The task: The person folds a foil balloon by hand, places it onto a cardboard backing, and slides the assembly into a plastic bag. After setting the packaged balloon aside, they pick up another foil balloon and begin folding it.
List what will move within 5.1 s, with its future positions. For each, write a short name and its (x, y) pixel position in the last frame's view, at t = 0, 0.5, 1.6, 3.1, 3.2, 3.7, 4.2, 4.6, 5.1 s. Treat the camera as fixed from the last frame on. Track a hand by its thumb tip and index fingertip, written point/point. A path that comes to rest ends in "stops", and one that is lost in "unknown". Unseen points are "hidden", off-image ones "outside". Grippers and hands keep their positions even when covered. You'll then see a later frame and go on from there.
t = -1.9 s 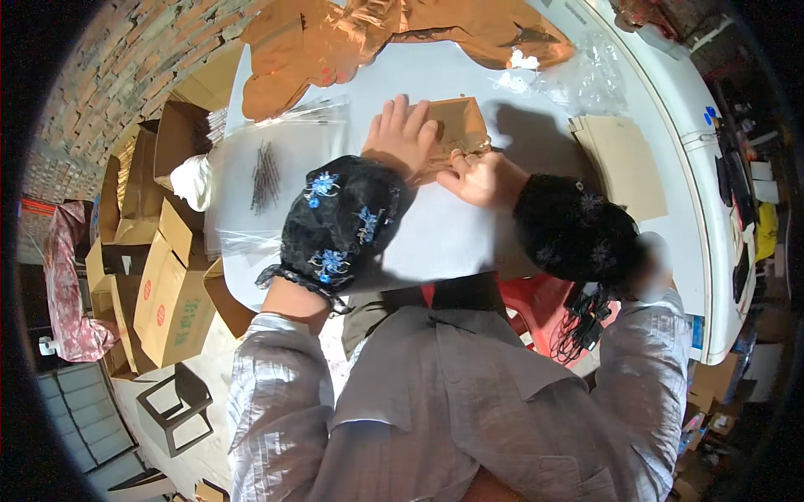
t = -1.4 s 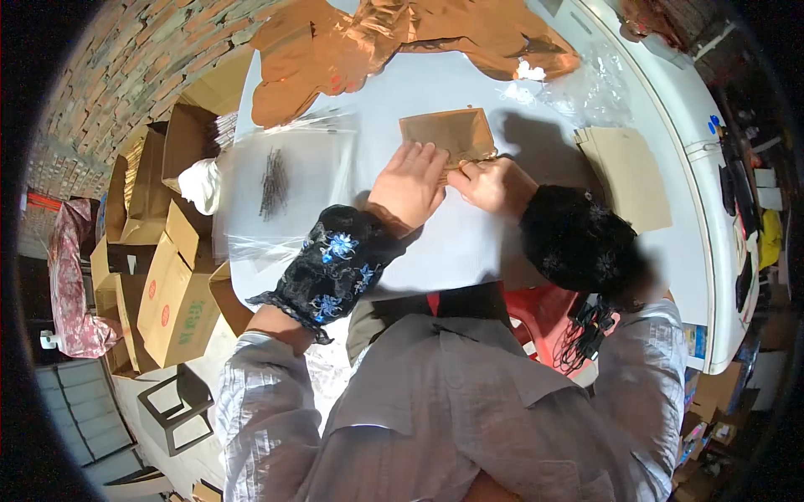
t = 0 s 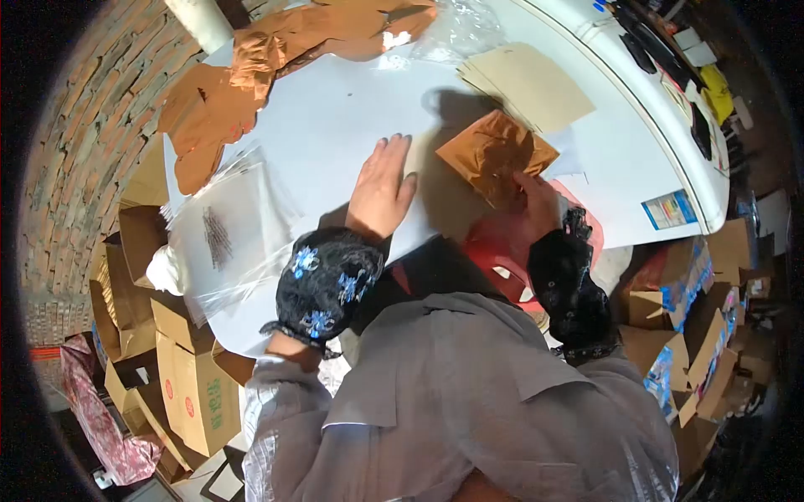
folded copper foil balloon: (496, 157) (465, 172) (440, 159) (429, 152) (437, 144) (457, 134) (435, 151) (433, 148) (439, 152)
small white adhesive piece: hidden hidden hidden (351, 72) (356, 92) hidden hidden hidden (414, 134)
left hand: (408, 178)/(405, 141) (407, 198)/(399, 161) (419, 175)/(406, 135) (344, 75)/(341, 72) (347, 95)/(344, 91) (374, 141)/(382, 140) (407, 163)/(412, 138) (431, 182)/(431, 148) (434, 186)/(435, 149)
right hand: (519, 170)/(512, 172) (484, 190)/(477, 188) (453, 176)/(454, 178) (459, 165)/(447, 168) (468, 158)/(458, 161) (487, 155)/(482, 154) (450, 167)/(440, 168) (451, 168)/(444, 170) (458, 165)/(448, 163)

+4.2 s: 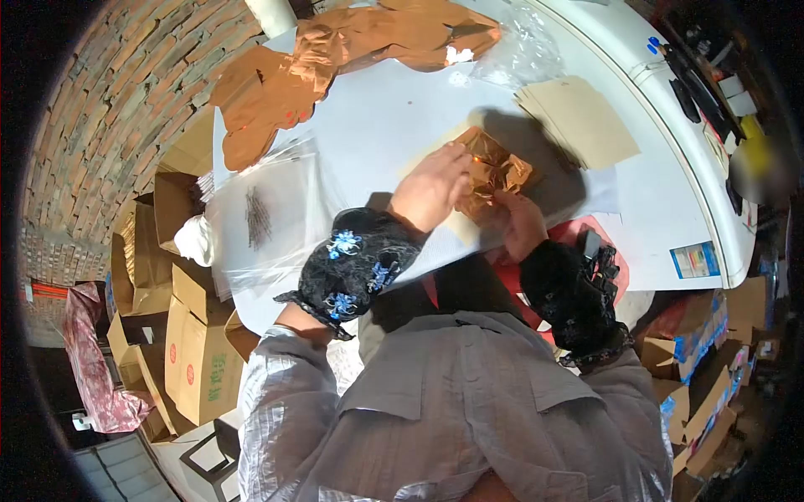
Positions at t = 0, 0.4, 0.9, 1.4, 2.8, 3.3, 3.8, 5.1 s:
folded copper foil balloon: (487, 172) (485, 168) (489, 173) (488, 180) (495, 177) (486, 169) (469, 174) (518, 270)
beige cardboard backing card: (472, 186) (472, 186) (472, 186) (472, 186) (481, 181) (475, 175) (456, 180) (504, 291)
clear plastic bag with printed warning: hidden hidden hidden hidden hidden hidden (282, 216) (414, 214)
left hand: (460, 180)/(468, 156) (479, 201)/(483, 168) (481, 206)/(487, 170) (478, 209)/(484, 160) (481, 215)/(484, 166) (479, 185)/(474, 148) (319, 181)/(311, 166) (437, 258)/(417, 242)
right hand: (499, 190)/(489, 188) (499, 190)/(492, 192) (505, 188)/(496, 185) (505, 200)/(504, 216) (505, 190)/(498, 188) (504, 191)/(498, 182) (503, 197)/(497, 186) (545, 299)/(538, 287)

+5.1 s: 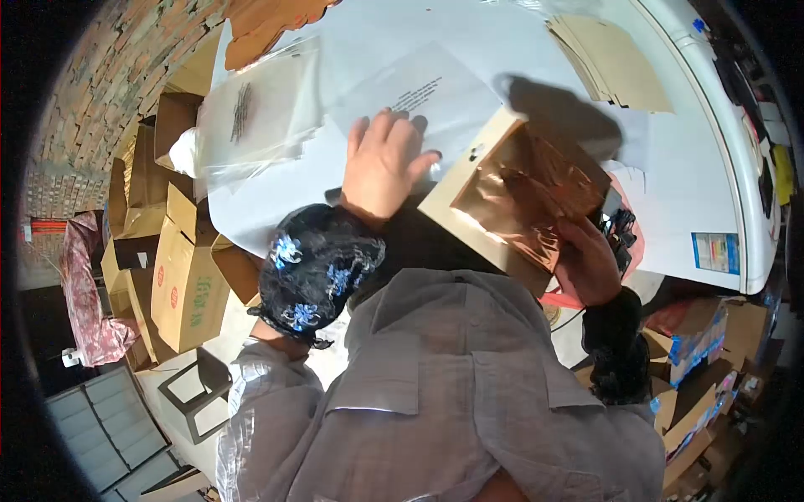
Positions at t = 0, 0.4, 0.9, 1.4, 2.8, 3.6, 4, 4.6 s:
folded copper foil balloon: (530, 195) (503, 196) (504, 219) (505, 193) (501, 162) (500, 143) (510, 138) (519, 133)
beige cardboard backing card: (513, 198) (492, 196) (491, 217) (494, 196) (498, 162) (490, 136) (503, 133) (512, 128)
clear plastic bag with printed warning: (415, 107) (416, 98) (417, 100) (422, 104) (432, 85) (462, 46) (462, 39) (450, 45)
left hand: (435, 159)/(414, 136) (424, 135)/(416, 126) (426, 141)/(417, 125) (426, 156)/(435, 126) (410, 153)/(399, 140) (413, 132)/(386, 102) (425, 83)/(431, 61) (421, 96)/(424, 80)
right hand: (558, 234)/(552, 220) (541, 228)/(526, 204) (546, 239)/(527, 224) (542, 226)/(528, 207) (537, 198)/(525, 185) (533, 179)/(523, 170) (543, 174)/(532, 164) (552, 168)/(542, 159)

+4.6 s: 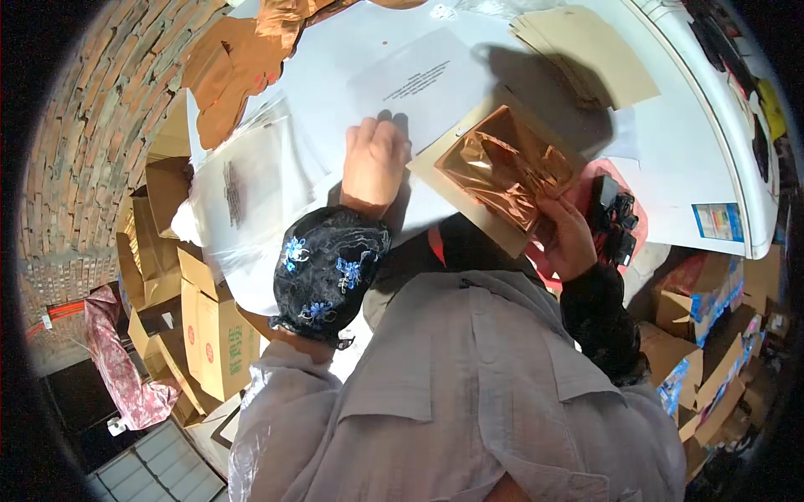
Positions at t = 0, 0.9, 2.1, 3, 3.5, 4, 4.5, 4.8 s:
folded copper foil balloon: (505, 166) (506, 160) (520, 164) (516, 163) (511, 131) (505, 150) (504, 138) (497, 135)
beige cardboard backing card: (498, 169) (500, 165) (512, 166) (511, 165) (515, 142) (495, 160) (497, 143) (492, 139)
clear plastic bag with printed warning: (418, 90) (420, 93) (422, 109) (425, 105) (405, 110) (377, 110) (411, 99) (400, 102)
left hand: (402, 148)/(401, 132) (422, 148)/(417, 139) (436, 170)/(423, 144) (432, 167)/(425, 163) (464, 161)/(458, 148) (459, 165)/(451, 149) (452, 167)/(444, 151) (438, 164)/(430, 152)
right hand: (542, 197)/(532, 188) (547, 186)/(534, 175) (558, 193)/(548, 179) (546, 198)/(537, 179) (556, 202)/(549, 168) (536, 207)/(529, 175) (532, 162)/(521, 152) (529, 155)/(518, 145)

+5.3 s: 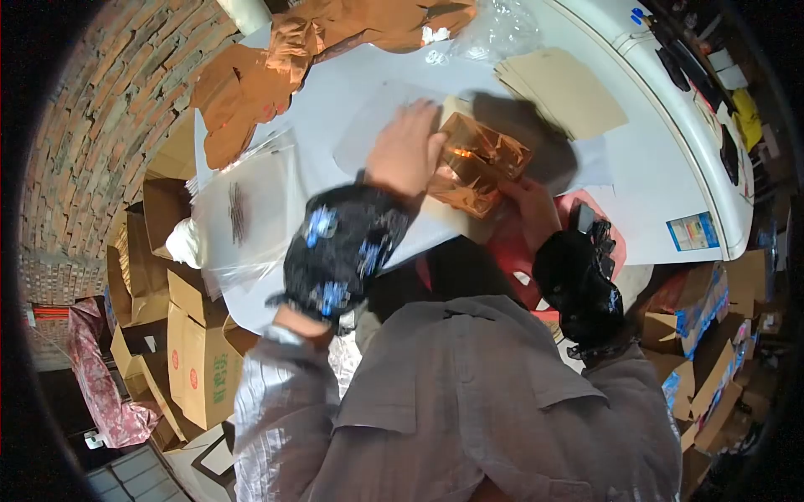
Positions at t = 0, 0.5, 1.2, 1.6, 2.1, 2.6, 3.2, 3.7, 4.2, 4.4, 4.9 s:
folded copper foil balloon: (475, 163) (474, 161) (447, 146) (450, 141) (474, 180) (479, 220) (476, 222) (470, 215) (461, 215) (458, 212) (452, 204)
beige cardboard backing card: (467, 169) (468, 168) (439, 148) (440, 146) (464, 183) (470, 225) (469, 224) (463, 218) (454, 216) (451, 215) (445, 204)
clear plastic bag with printed warning: (389, 132) (390, 127) (384, 111) (388, 115) (423, 155) (447, 207) (452, 210) (448, 208) (443, 207) (441, 207) (436, 199)
left hand: (441, 134)/(433, 106) (462, 130)/(457, 101) (376, 136)/(405, 129) (400, 144)/(413, 133) (438, 205)/(450, 193) (462, 258)/(470, 246) (460, 254)/(470, 246) (460, 257)/(470, 248) (452, 254)/(463, 248) (443, 252)/(455, 246) (436, 260)/(448, 255)
right hand: (504, 179)/(493, 173) (488, 169)/(478, 166) (479, 169)/(471, 162) (482, 167)/(475, 159) (509, 205)/(497, 198) (512, 241)/(505, 228) (514, 246)/(506, 241) (508, 240)/(501, 233) (502, 239)/(495, 238) (498, 237)/(492, 235) (493, 228)/(485, 230)

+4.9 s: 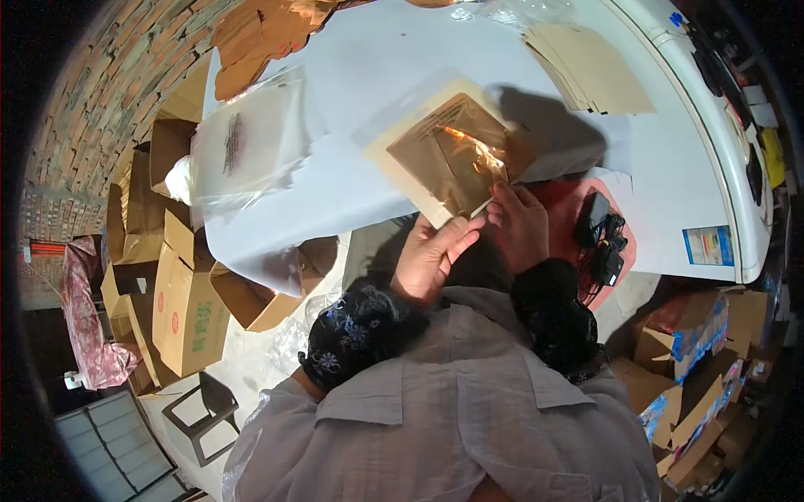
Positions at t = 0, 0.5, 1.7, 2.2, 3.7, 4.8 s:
folded copper foil balloon: (457, 153) (451, 148) (440, 141) (441, 139) (439, 153) (434, 158)
beige cardboard backing card: (450, 152) (443, 147) (432, 141) (434, 140) (433, 153) (426, 156)
clear plastic bag with printed warning: (441, 144) (437, 142) (431, 137) (432, 138) (433, 152) (426, 154)
left hand: (431, 210)/(446, 209) (433, 207)/(450, 205) (422, 205)/(440, 206) (422, 203)/(441, 205) (408, 88)/(412, 90) (409, 90)/(409, 95)
right hand: (499, 185)/(491, 188) (489, 183)/(482, 185) (471, 187)/(460, 180) (474, 182)/(467, 181) (484, 190)/(478, 173) (480, 185)/(478, 185)

